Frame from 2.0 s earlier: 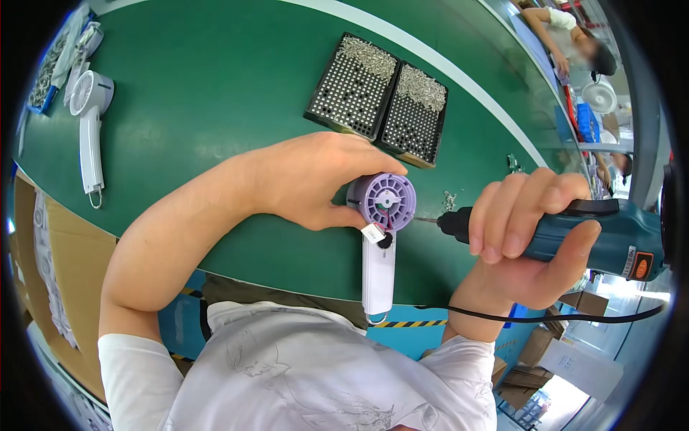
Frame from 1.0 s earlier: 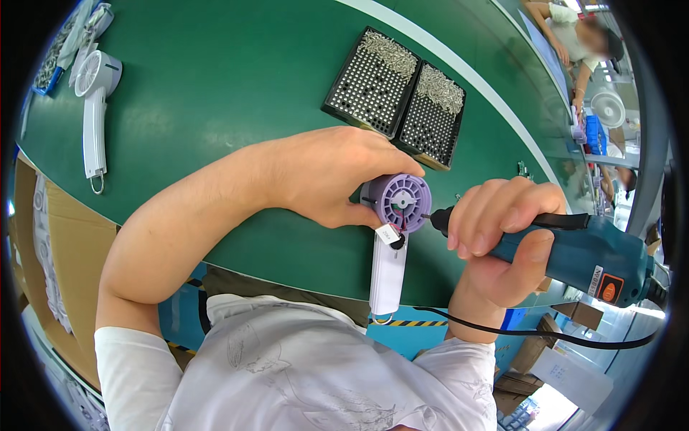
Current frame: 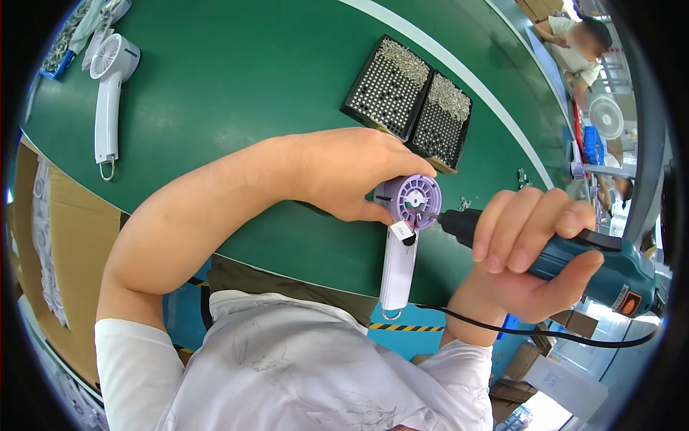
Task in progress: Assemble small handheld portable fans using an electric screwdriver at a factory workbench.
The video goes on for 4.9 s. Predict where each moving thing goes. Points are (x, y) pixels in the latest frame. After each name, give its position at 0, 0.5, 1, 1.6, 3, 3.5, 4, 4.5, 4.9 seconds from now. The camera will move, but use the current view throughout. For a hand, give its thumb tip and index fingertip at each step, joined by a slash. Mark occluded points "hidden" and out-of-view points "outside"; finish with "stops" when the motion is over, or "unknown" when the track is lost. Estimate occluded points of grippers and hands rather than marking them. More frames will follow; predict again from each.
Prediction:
purple and white handheld fan: (404, 235) (415, 235) (433, 226) (407, 237) (411, 221) (400, 199) (402, 187) (394, 185) (396, 184)
teal electric screwdriver: (554, 256) (555, 259) (566, 264) (557, 269) (525, 193) (452, 221) (461, 199) (460, 188) (456, 185)
left hand: (383, 217)/(429, 176) (396, 216)/(444, 181) (416, 201)/(462, 178) (388, 216)/(434, 182) (394, 211)/(408, 147) (383, 198)/(391, 129) (376, 189)/(396, 124) (374, 210)/(399, 132) (375, 206)/(396, 137)
right hand: (603, 269)/(572, 220) (580, 267)/(541, 216) (596, 272)/(557, 230) (595, 300)/(567, 246) (477, 206)/(481, 188) (413, 264)/(421, 226) (429, 247)/(431, 207) (433, 250)/(437, 201) (435, 245)/(438, 193)

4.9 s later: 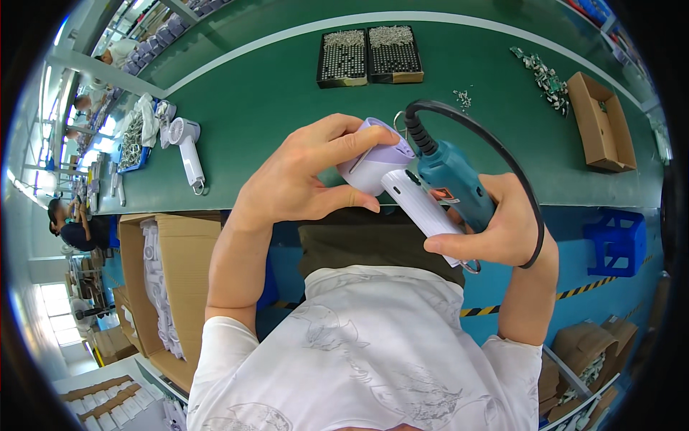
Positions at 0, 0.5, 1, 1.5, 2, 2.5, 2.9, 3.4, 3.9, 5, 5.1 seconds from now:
purple and white handheld fan: (397, 184) (404, 183) (404, 198) (379, 194) (362, 161) (345, 95) (335, 86) (352, 107) (358, 118) (338, 112) (338, 111)
teal electric screwdriver: (456, 185) (466, 183) (446, 229) (473, 247) (520, 181) (520, 179) (521, 201) stops
left hand: (375, 206)/(397, 138) (384, 209)/(392, 101) (383, 216)/(384, 185) (379, 209)/(393, 198) (360, 175)/(380, 160) (346, 102)/(360, 98) (335, 90)/(350, 87) (352, 112)/(367, 109) (358, 126)/(374, 119) (341, 129)/(356, 116) (341, 128)/(356, 116)
right hand: (436, 246)/(438, 193) (444, 248)/(446, 199) (403, 260)/(425, 224) (429, 257)/(450, 236) (514, 196)/(536, 181) (518, 196)/(538, 180) (445, 111)/(458, 83) (413, 25)/(370, 34) (402, 33)/(345, 50) (394, 21)/(321, 50) (394, 21)/(322, 51)

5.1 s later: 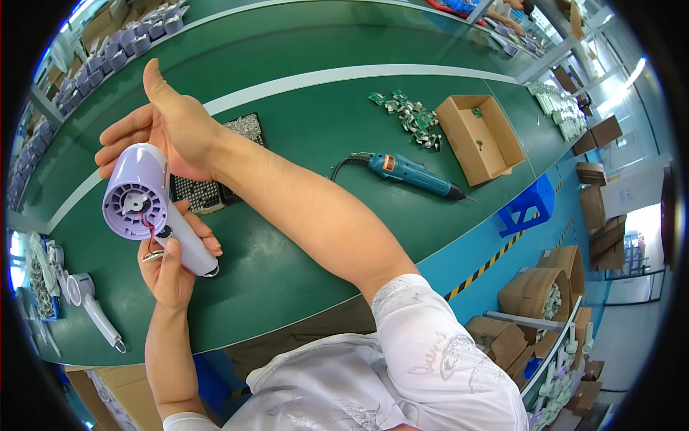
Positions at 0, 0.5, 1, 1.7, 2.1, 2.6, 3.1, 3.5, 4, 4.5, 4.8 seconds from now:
purple and white handheld fan: (159, 213) (159, 212) (174, 206) stops
left hand: (171, 238)/(182, 199) (170, 238)/(183, 200) (184, 229)/(195, 201) stops
right hand: (168, 53)/(111, 145) (166, 52)/(109, 143) (174, 56)/(114, 138) (172, 55)/(113, 138) (171, 56)/(114, 139) (173, 55)/(118, 134) (174, 54)/(119, 133) unknown

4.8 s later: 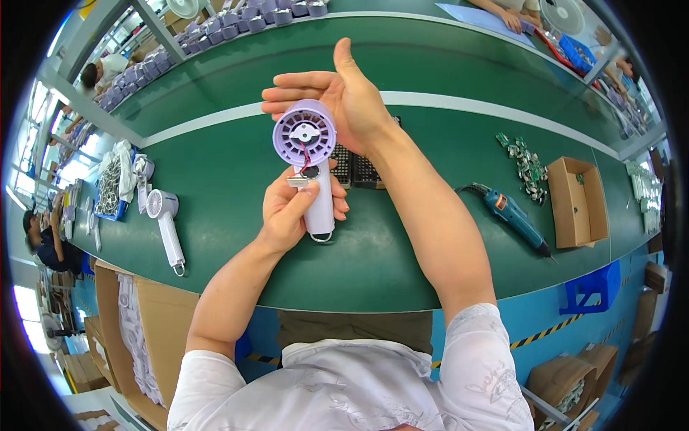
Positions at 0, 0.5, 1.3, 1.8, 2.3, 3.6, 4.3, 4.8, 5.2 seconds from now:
purple and white handheld fan: (311, 167) (315, 163) (295, 142) (264, 132) (293, 123) (271, 159) (268, 165) (263, 162) (273, 168)
left hand: (313, 184)/(330, 161) (314, 177)/(331, 156) (297, 151)/(312, 140) (275, 127)/(291, 124) (308, 143)/(319, 128) (318, 185)/(314, 140) (311, 191)/(308, 151) (301, 177)/(307, 140) (316, 189)/(319, 151)
right hand: (351, 41)/(278, 84) (362, 39)/(292, 76) (323, 58)/(315, 54) (294, 168)/(315, 150) (331, 170)/(346, 169) (330, 180)/(329, 143) (339, 192)/(341, 177) (332, 187)/(321, 155) (341, 201)/(334, 168)

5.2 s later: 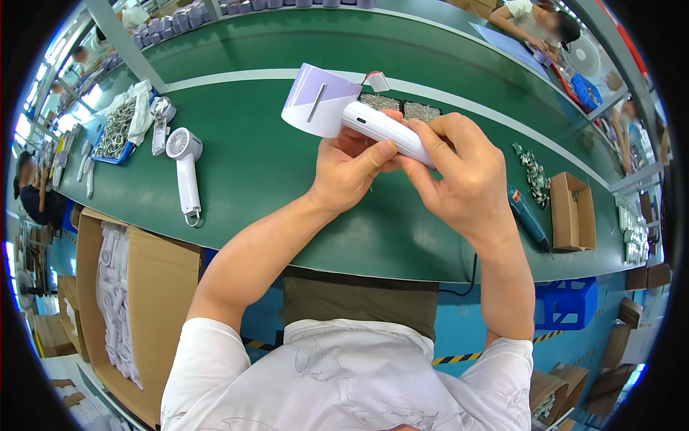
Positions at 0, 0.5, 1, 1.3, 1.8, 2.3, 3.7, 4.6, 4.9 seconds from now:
purple and white handheld fan: (352, 115) (364, 123) (366, 126) (379, 134) (395, 150) (403, 158) (431, 174) (434, 205) (418, 205)
left hand: (388, 143)/(392, 113) (397, 153)/(404, 125) (399, 155)/(407, 126) (407, 170)/(413, 138) (415, 189)/(425, 157) (419, 199)/(426, 167) (431, 204)/(441, 195) (434, 258)/(436, 220) (424, 253)/(421, 216)
right hand: (411, 158)/(420, 124) (421, 169)/(434, 139) (424, 178)/(445, 149) (423, 182)/(440, 156) (429, 199)/(447, 174) (427, 204)/(447, 176) (424, 226)/(438, 211) (427, 254)/(450, 230) (426, 252)/(461, 230)

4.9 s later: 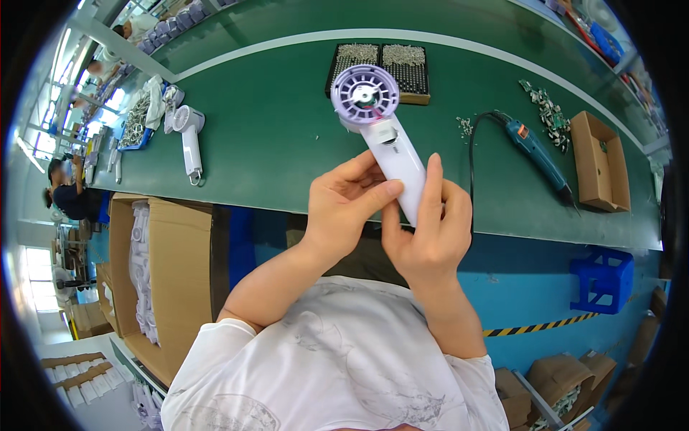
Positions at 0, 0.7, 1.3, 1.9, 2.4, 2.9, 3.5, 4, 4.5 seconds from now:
purple and white handheld fan: (382, 135) (326, 157) (345, 152) (400, 140) (400, 140) (363, 164) (348, 170) (352, 158) (303, 186)
left hand: (396, 188)/(394, 149) (344, 206)/(361, 138) (355, 205)/(371, 149) (412, 212)/(389, 145) (400, 207)/(382, 147) (361, 183)/(375, 166) (356, 187)/(362, 166) (357, 179)/(362, 161) (324, 232)/(362, 198)
right hand: (402, 189)/(433, 158) (370, 219)/(389, 204) (366, 224)/(397, 200) (432, 193)/(401, 186) (432, 189)/(395, 188) (419, 190)/(388, 193) (375, 202)/(393, 181) (372, 199)/(391, 174) (351, 240)/(372, 219)

